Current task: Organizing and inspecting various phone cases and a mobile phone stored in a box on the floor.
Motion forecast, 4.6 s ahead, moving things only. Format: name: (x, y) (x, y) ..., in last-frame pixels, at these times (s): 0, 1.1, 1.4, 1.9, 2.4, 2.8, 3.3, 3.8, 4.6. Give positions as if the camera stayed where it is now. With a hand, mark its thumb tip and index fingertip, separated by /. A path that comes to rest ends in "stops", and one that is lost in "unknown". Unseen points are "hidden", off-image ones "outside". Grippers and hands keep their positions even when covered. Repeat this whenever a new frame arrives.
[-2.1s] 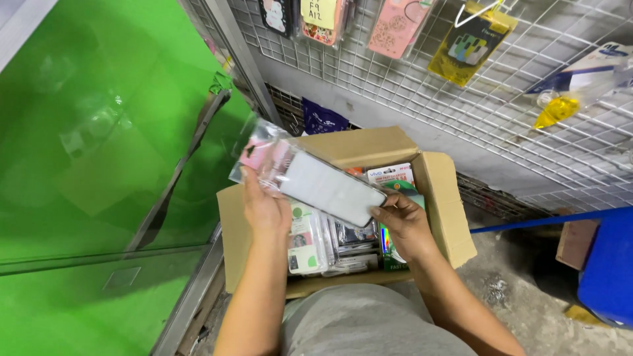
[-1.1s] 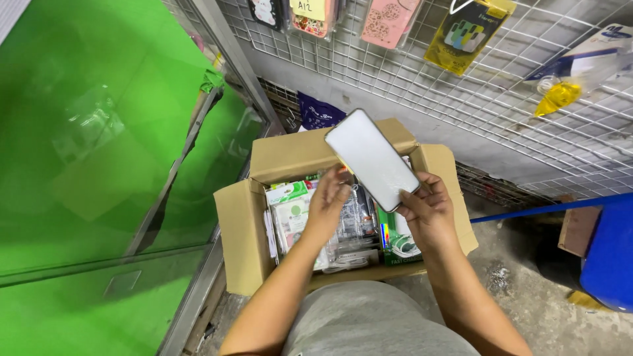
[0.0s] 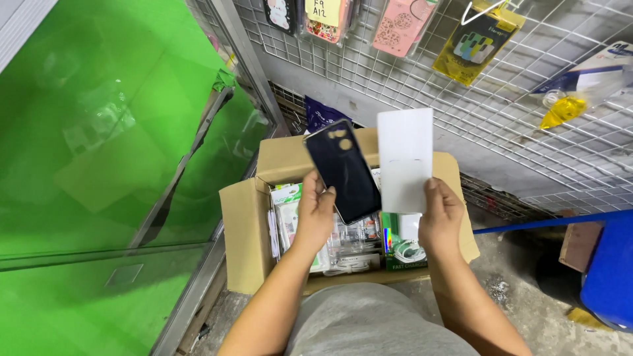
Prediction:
black phone case with gold leaf: (342, 172) (342, 179) (353, 176) (355, 191) (366, 181) (422, 180) (427, 187) (389, 175) (359, 144)
white insert card: (405, 160) (362, 172) (355, 174) (359, 196) (366, 182) (422, 181) (427, 187) (389, 175) (359, 144)
clear plastic sleeve with hang tab: (346, 235) (346, 235) (346, 235) (346, 235) (346, 235) (346, 235) (357, 213) (378, 174) (342, 132)
left hand: (336, 189)/(331, 168) (348, 202)/(333, 172) (350, 210)/(339, 176) (336, 186)/(333, 167) (361, 212)/(345, 168) (346, 202)/(324, 175) (330, 215)/(327, 195) (334, 179)/(330, 173) (330, 202)/(342, 203)
right hand: (429, 183)/(415, 189) (373, 210)/(377, 202) (361, 216)/(364, 203) (370, 220)/(374, 194) (384, 213)/(385, 207) (425, 201)/(431, 192) (432, 204)/(443, 186) (390, 203)/(396, 183) (379, 163)/(376, 158)

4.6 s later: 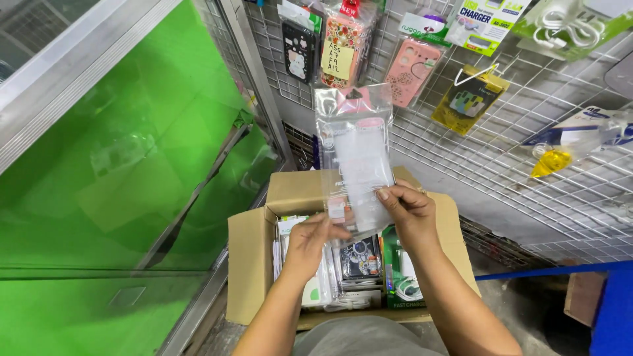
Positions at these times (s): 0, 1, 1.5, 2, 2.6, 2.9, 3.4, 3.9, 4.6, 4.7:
black phone case with gold leaf: (364, 178) (370, 255) (370, 239) (365, 235) (364, 236) (371, 228) (363, 215) (364, 187) (366, 190) (368, 193)
white insert card: (364, 178) (371, 256) (371, 239) (365, 236) (365, 237) (371, 228) (363, 216) (365, 187) (367, 191) (369, 193)
clear plastic sleeve with hang tab: (356, 158) (317, 154) (305, 137) (309, 138) (299, 155) (335, 168) (332, 174) (363, 183) (365, 191) (367, 193)
left hand: (336, 230)/(347, 232) (323, 214)/(322, 205) (327, 215)/(326, 202) (317, 222)/(314, 187) (330, 236)/(299, 183) (351, 249)/(335, 191) (345, 246)/(321, 184) (359, 263)/(361, 200) (370, 273)/(371, 210) (378, 267)/(365, 206)
right hand: (382, 196)/(379, 191) (393, 263)/(390, 256) (391, 247)/(388, 239) (383, 246)/(381, 239) (380, 248)/(379, 236) (385, 241)/(397, 209) (388, 267)/(395, 211) (384, 240)/(394, 217) (389, 229)/(391, 218) (390, 227)/(391, 218)

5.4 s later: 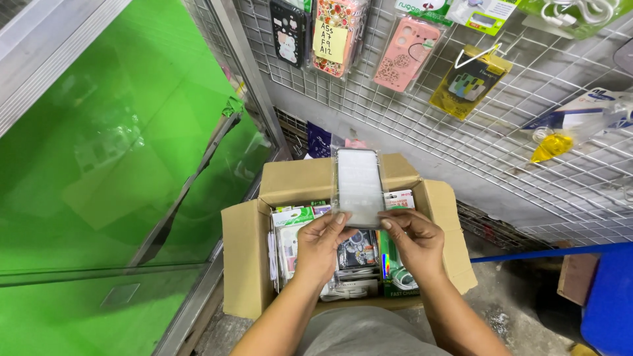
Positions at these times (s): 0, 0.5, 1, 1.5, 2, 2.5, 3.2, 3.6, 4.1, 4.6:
black phone case with gold leaf: (358, 188) (356, 179) (396, 176) (383, 133) (398, 70) (399, 60) (405, 77) stops
clear plastic sleeve with hang tab: (357, 184) (354, 172) (401, 168) (388, 125) (405, 62) (404, 52) (407, 76) stops
left hand: (341, 221)/(346, 216) (349, 229)/(324, 192) (369, 223)/(346, 186) (351, 171)/(353, 155) (362, 110)/(363, 87) (363, 105)/(352, 82) (335, 206)/(336, 189) (340, 267)/(340, 251) (369, 271)/(342, 236) (353, 276)/(353, 248)
right hand: (384, 225)/(383, 225) (383, 216)/(395, 215) (379, 209)/(379, 198) (378, 166)/(383, 150) (386, 108)/(395, 94) (389, 93)/(398, 83) (406, 115)/(425, 101) (395, 224)/(404, 204) (388, 253)/(396, 230) (391, 251)/(397, 229)

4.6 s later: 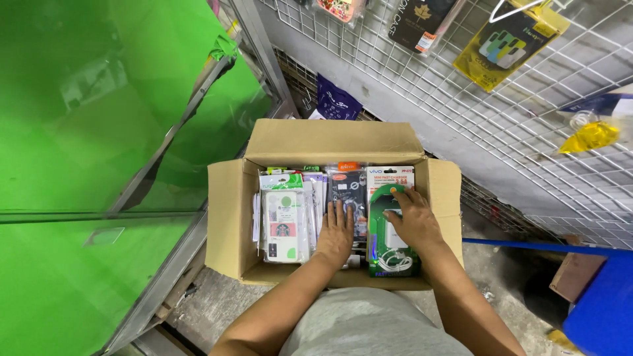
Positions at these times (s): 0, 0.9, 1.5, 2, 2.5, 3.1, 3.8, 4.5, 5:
black phone case with printed design: (347, 201) (338, 184) (282, 167) (291, 164) (285, 173) (302, 178) (386, 175) (332, 158) (326, 175)
white insert card: hidden (337, 185) (280, 168) (290, 166) (284, 174) (301, 179) (386, 175) (331, 159) (330, 174)
clear plastic sleeve with hang tab: (347, 198) (334, 177) (269, 165) (272, 158) (266, 172) (280, 180) (230, 183) hidden hidden
left hand: (345, 234)/(348, 206) (323, 215)/(322, 195) (269, 184)/(274, 174) (283, 193)/(283, 177) (281, 199)/(276, 190) (300, 206)/(295, 199) (192, 179)/(201, 172) (328, 190)/(321, 169) (318, 209)/(315, 182)
right hand: (386, 213)/(396, 190) (359, 200)/(363, 168) (347, 210)/(346, 206) (344, 202)/(343, 198) (344, 204)/(346, 203) (351, 196)/(352, 193) (430, 188)/(436, 172) (366, 188)/(376, 163) (331, 214)/(342, 175)

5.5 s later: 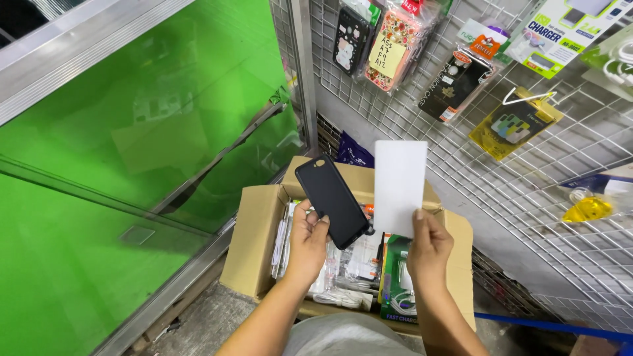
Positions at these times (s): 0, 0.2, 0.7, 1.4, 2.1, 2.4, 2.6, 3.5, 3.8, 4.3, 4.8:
black phone case with printed design: (332, 202) (339, 201) (340, 197) (353, 213) (364, 230) (413, 221) (419, 224) (375, 236) (395, 216) (378, 257) (386, 251)
white insert card: (400, 187) (357, 191) (342, 196) (354, 214) (364, 232) (413, 222) (419, 225) (375, 236) (395, 216) (378, 258) (386, 252)
clear plastic sleeve with hang tab: (338, 257) (338, 257) (338, 257) (338, 257) (338, 257) (338, 257) (338, 257) (379, 155) (353, 144) (350, 149) (361, 145)
left hand: (327, 219)/(322, 201) (340, 222)/(331, 201) (339, 225)/(331, 202) (338, 188)/(341, 183) (362, 196)/(362, 195) (354, 232)/(337, 206) (342, 263)/(338, 221) (359, 220)/(354, 196) (345, 222)/(341, 189) (342, 211)/(342, 206) (348, 224)/(352, 216)
right hand: (420, 214)/(408, 212) (378, 226)/(380, 215) (347, 239)/(347, 224) (368, 241)/(373, 215) (376, 241)/(376, 232) (425, 225)/(423, 216) (432, 227)/(431, 218) (382, 227)/(381, 229) (399, 224)/(405, 207) (391, 263)/(391, 234) (398, 253)/(404, 221)

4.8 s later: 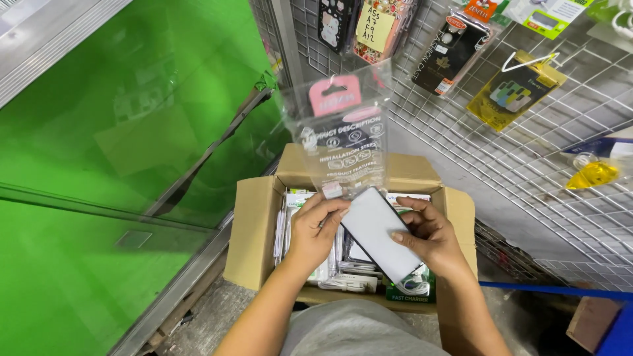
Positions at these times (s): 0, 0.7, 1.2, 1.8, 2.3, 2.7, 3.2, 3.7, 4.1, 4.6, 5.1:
black phone case with printed design: (382, 234) (376, 222) (373, 230) (378, 231) (377, 233) (380, 235) (374, 224) (365, 210) (374, 171) (357, 189) (352, 188)
white insert card: (382, 235) (376, 222) (373, 230) (378, 231) (377, 233) (380, 235) (374, 224) (365, 210) (374, 171) (357, 189) (352, 188)
clear plastic sleeve with hang tab: (341, 133) (308, 129) (309, 122) (322, 128) (336, 125) (343, 131) (336, 134) (347, 157) (372, 167) (356, 188) (351, 184)
left hand: (341, 211)/(344, 203) (336, 214)/(331, 178) (332, 210)/(339, 196) (337, 211)/(343, 194) (337, 216)/(345, 210) (338, 222)/(350, 209) (341, 225)/(312, 172) (349, 231)/(344, 182) (369, 242)/(374, 195) (355, 236)/(358, 207) (340, 216)/(341, 212)
right hand: (394, 236)/(398, 202) (388, 226)/(394, 207) (384, 232)/(388, 211) (390, 233)/(393, 210) (390, 235)/(393, 205) (390, 236)/(389, 206) (386, 229)/(397, 210) (383, 249)/(388, 202) (390, 223)/(403, 201) (382, 251)/(383, 205) (375, 219)/(373, 217)

